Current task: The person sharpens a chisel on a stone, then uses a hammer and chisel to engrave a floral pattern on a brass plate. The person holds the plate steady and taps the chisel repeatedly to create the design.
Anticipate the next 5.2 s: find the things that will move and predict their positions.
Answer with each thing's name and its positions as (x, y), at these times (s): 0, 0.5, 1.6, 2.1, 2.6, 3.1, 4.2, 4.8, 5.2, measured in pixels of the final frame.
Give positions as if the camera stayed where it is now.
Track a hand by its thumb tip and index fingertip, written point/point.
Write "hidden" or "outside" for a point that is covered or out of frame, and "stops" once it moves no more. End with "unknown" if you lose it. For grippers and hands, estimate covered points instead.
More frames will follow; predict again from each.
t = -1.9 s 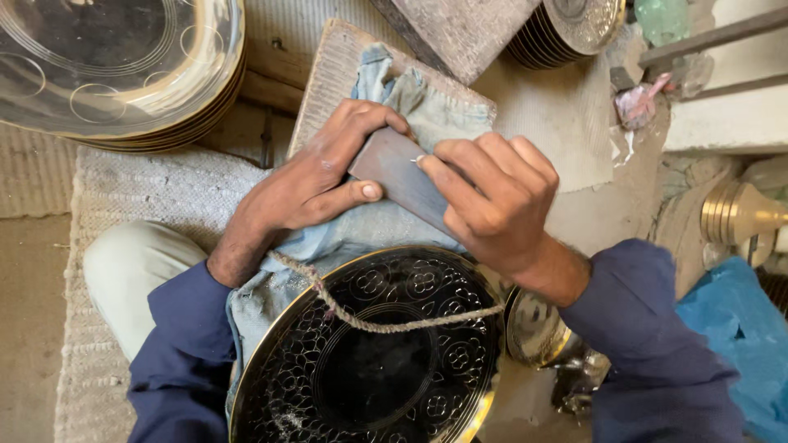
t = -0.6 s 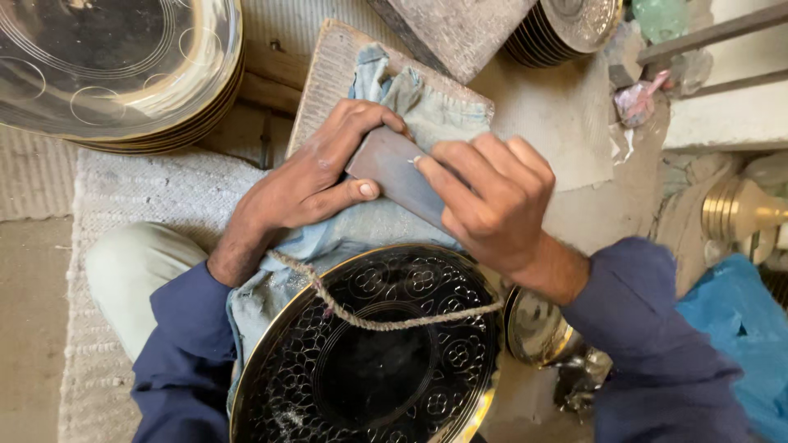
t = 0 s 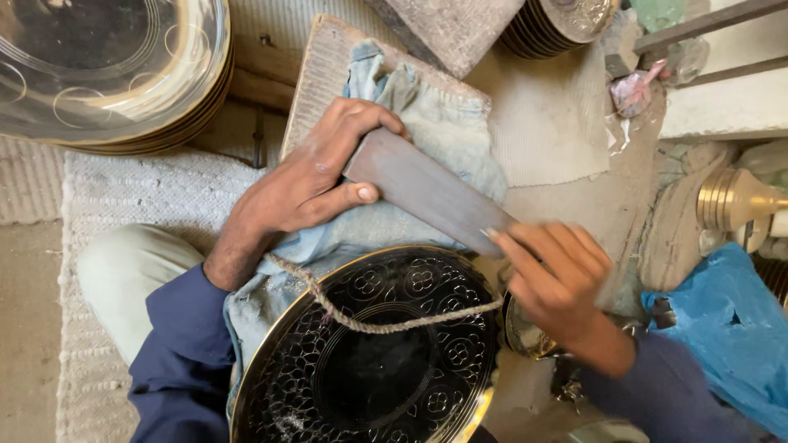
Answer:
grey rectangular sharpening stone: (428, 192) (434, 192) (422, 188) (420, 191) (418, 184) (433, 246) stops
small chisel with red band: (495, 236) (509, 242) (429, 163) (463, 201) (543, 279) (405, 441) (392, 434) stops
left hand: (373, 197)/(397, 128) (377, 196)/(398, 125) (374, 196)/(394, 123) (372, 199)/(392, 130) (342, 176)/(361, 99) outside/(393, 437) (382, 432)/(387, 419) stops
right hand: (511, 248)/(489, 216) (519, 248)/(490, 216) (471, 200)/(451, 178) (489, 224)/(471, 194) (507, 288)/(499, 276) (410, 424)/(403, 402) (399, 417)/(385, 402) (399, 396)/(377, 382) (398, 392)/(376, 383)

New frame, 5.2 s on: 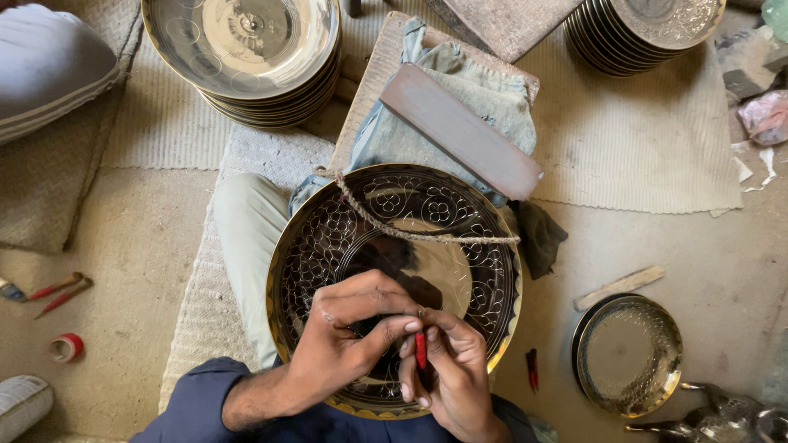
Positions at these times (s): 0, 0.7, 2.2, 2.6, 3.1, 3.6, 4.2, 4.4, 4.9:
grey rectangular sharpening stone: (461, 130) (461, 130) (175, 156) (168, 188) stops
small chisel with red band: (421, 348) (493, 358) hidden (526, 242) (530, 315) (563, 308) (603, 300) (590, 264) (590, 261)
large brass plate with floral engraving: (394, 289) (394, 289) (399, 296) (379, 281) (387, 292) (424, 247) (425, 258) (425, 258) (443, 234)
braided rope: (410, 236) (410, 236) (410, 236) (410, 236) (389, 267) (431, 246) (440, 233) (436, 192) (475, 169)
left hand: (413, 325)/(416, 312) (378, 152)/(424, 157) (180, 186)/(149, 156) (244, 175)/(253, 138) (291, 245)/(290, 222) (300, 210)/(299, 185) (317, 199)/(310, 164) (321, 171)/(318, 148) (367, 152)/(367, 136)
right hand: (435, 332)/(416, 315) (504, 349)/(496, 325) (534, 284)/(531, 266) (512, 224)/(504, 212) (508, 301)/(510, 281) (558, 278)/(565, 262) (585, 272)/(585, 261) (576, 243)/(578, 238) (542, 220)/(530, 216)

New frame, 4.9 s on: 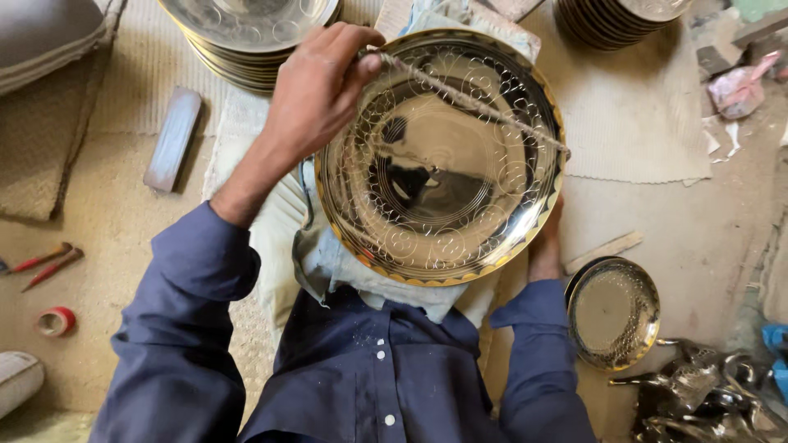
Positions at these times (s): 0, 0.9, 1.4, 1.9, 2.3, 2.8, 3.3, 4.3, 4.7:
small chisel with red band: (574, 190) (574, 174) (570, 228) (549, 248) (562, 266) (444, 312) (416, 182) (453, 215) (452, 215)
braided rope: (468, 101) (459, 106) (460, 114) (457, 117) (485, 130) stops
left hand: (372, 59)/(372, 45) (353, 71)/(358, 54) (347, 80)/(354, 66) (354, 70)/(354, 66) (375, 158)/(387, 132) (439, 324)/(451, 310) (422, 203)/(433, 162) (453, 235)/(467, 197) (451, 228)/(469, 193)
right hand: (530, 168)/(518, 166) (551, 158)/(557, 144) (556, 191)/(577, 170) (544, 220)/(571, 200) (559, 260)/(580, 235) (420, 345)/(402, 349) (486, 310)/(487, 291) (543, 347)/(583, 296) (548, 356)/(574, 323)

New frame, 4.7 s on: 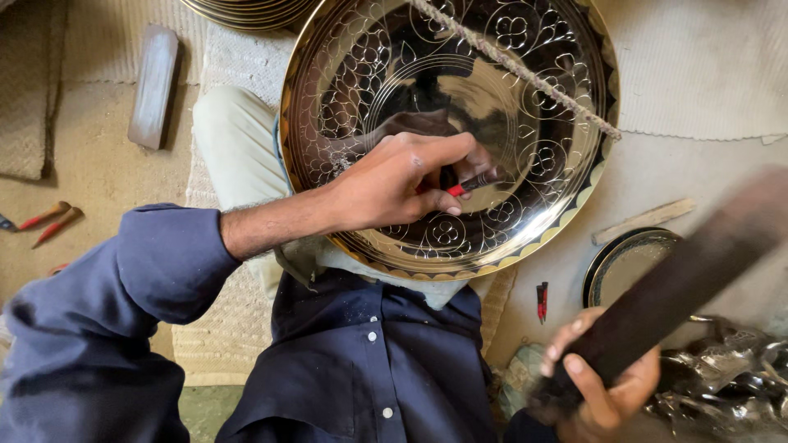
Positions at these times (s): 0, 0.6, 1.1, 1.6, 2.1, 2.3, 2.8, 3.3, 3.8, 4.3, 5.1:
small chisel with red band: (465, 186) (472, 195) (476, 194) (470, 195) (470, 191) (481, 201) (485, 242) (474, 262) (485, 226) (481, 216) (466, 197)
dark wooden hammer stick: (665, 295) (656, 289) (681, 328) (610, 224) (610, 213) (600, 230) (571, 304) (568, 334) (597, 302) (599, 270) (568, 220)
left hand: (463, 201)/(488, 159) (457, 206)/(501, 170) (462, 207)/(504, 170) (458, 204)/(500, 172) (454, 201)/(494, 158) (450, 208)/(507, 181) (461, 245)/(531, 240) (448, 255)/(502, 283) (449, 215)/(527, 221) (440, 211)/(525, 200) (431, 203)/(490, 173)
right hand: (567, 348)/(602, 314) (552, 342)/(630, 289) (609, 327)/(741, 326) (589, 272)/(645, 224) (592, 268)/(620, 225) (581, 278)/(620, 237) (517, 317)/(593, 301) (520, 311)/(584, 324) (542, 307)/(630, 315) (549, 292)/(577, 281) (576, 272)/(592, 224)

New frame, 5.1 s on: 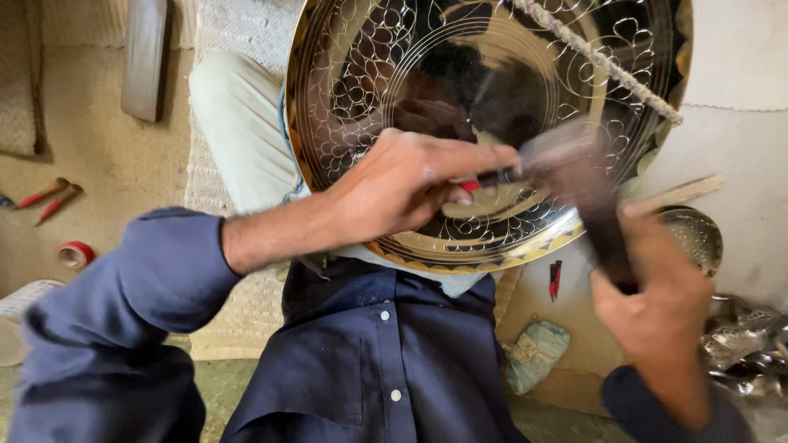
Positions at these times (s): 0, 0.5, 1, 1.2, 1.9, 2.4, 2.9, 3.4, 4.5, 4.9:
small chisel with red band: (483, 181) (483, 241) (479, 248) (492, 193) (481, 190) (443, 159) (484, 217) (472, 245) (430, 158) (447, 172)
dark wooden hammer stick: (591, 203) (590, 304) (534, 293) (576, 288) (584, 232) (589, 156) (595, 278) (569, 309) (566, 159) (562, 183)
left hand: (442, 187)/(511, 154) (452, 241)/(528, 253) (452, 249)/(507, 274) (458, 196)/(532, 177) (434, 187)/(513, 166) (428, 176)/(451, 123) (443, 207)/(523, 215) (445, 248)/(511, 258) (417, 172)/(437, 128) (419, 177)/(464, 139)
right hand: (596, 258)/(619, 208) (515, 303)/(599, 296) (519, 302)/(555, 302) (528, 291)/(604, 289) (569, 278)/(614, 240) (608, 239)/(616, 165) (542, 295)/(606, 267) (510, 313)/(573, 311) (600, 238)/(624, 150) (595, 251)/(630, 163)

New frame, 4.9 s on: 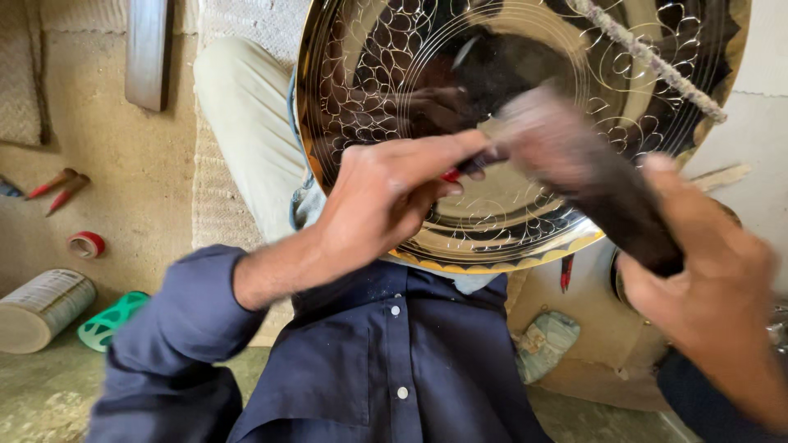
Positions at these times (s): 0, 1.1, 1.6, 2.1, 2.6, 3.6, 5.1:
small chisel with red band: (465, 166) (479, 164) (467, 174) (418, 162) (429, 424) (468, 237) (432, 153)
dark wooden hammer stick: (591, 176) (601, 271) (602, 206) (557, 136) (701, 292) (599, 342) (721, 252)
left hand: (433, 169)/(486, 130) (463, 188)/(499, 142) (434, 176)/(489, 150) (419, 177)/(413, 136) outside (445, 239)/(508, 255) (431, 182)/(440, 121)
right hand: (624, 250)/(673, 156) (548, 296)/(634, 269) (610, 263)/(667, 195) (639, 237)/(612, 127) (610, 258)/(769, 262) (523, 303)/(578, 308) (632, 249)/(696, 222)

